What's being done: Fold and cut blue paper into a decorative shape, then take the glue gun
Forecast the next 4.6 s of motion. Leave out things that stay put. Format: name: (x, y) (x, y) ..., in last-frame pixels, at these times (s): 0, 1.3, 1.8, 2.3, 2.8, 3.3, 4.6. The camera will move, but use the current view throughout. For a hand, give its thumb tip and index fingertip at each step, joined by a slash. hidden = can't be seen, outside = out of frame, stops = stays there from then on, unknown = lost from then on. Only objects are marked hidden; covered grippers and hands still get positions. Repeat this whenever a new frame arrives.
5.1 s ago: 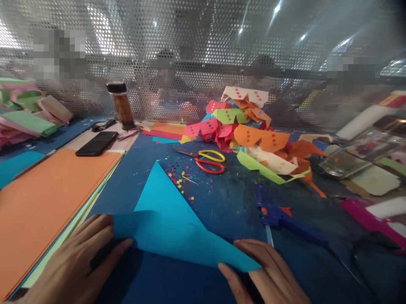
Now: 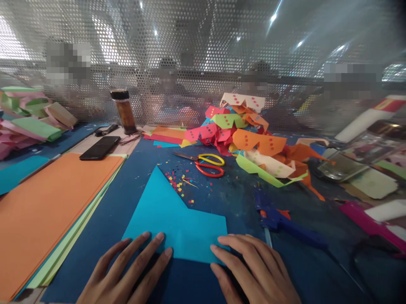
left hand: outside/(171, 253) (161, 292)/(168, 253) (158, 292)/(169, 254) (163, 286)/(171, 253) (174, 250)/(168, 247) (163, 245)/(168, 239) (131, 241)/(137, 230)

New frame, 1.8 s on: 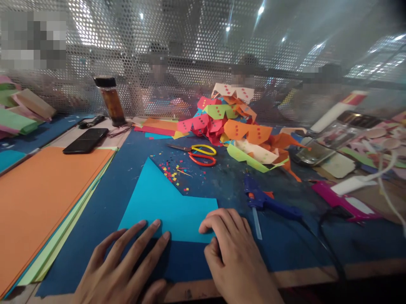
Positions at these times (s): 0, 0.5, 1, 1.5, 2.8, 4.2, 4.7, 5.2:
blue paper sheet: (164, 211) (166, 212) (172, 211) (173, 210) (171, 211) (170, 211) stops
left hand: (159, 272)/(168, 237) (164, 265)/(170, 236) (172, 234)/(167, 231) (162, 230)/(166, 224) (130, 229)/(135, 219) (157, 260)/(168, 238) (161, 269)/(171, 237) (164, 278)/(177, 239)
right hand: (221, 241)/(204, 236) (228, 239)/(207, 245) (220, 243)/(205, 253) (222, 244)/(205, 253) (224, 244)/(205, 252) (224, 240)/(213, 255) (225, 242)/(208, 252) (190, 260)/(183, 239)

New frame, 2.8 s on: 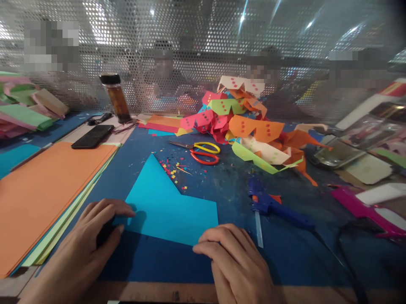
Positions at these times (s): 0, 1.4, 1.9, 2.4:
left hand: (124, 224)/(131, 213) (147, 257)/(160, 235) (150, 266)/(164, 235) (154, 275)/(169, 237)
right hand: (218, 248)/(196, 254) (218, 244)/(206, 258) (218, 246)/(199, 254) (179, 261)/(175, 238)

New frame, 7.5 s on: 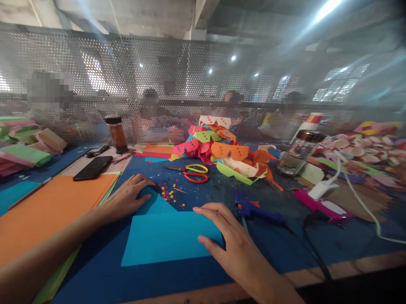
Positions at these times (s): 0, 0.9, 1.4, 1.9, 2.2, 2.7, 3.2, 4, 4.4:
blue paper sheet: (165, 233) (166, 220) (160, 213) (159, 230) (165, 244) (166, 263) (172, 258) (168, 252) (184, 252)
left hand: (150, 194)/(156, 186) (133, 185)/(134, 184) (104, 204)/(125, 191) (96, 212)/(114, 203) (109, 229)/(121, 224) (133, 216)/(143, 208) (183, 197)/(178, 199) (175, 186)/(175, 193) (176, 190)/(172, 189)
right hand: (206, 233)/(194, 210) (228, 198)/(220, 201) (211, 179)/(203, 180) (210, 171)/(203, 179) (199, 188)/(197, 186) (198, 196)/(195, 195) (198, 195)/(192, 188) (184, 212)/(190, 216) (186, 212)/(191, 216)

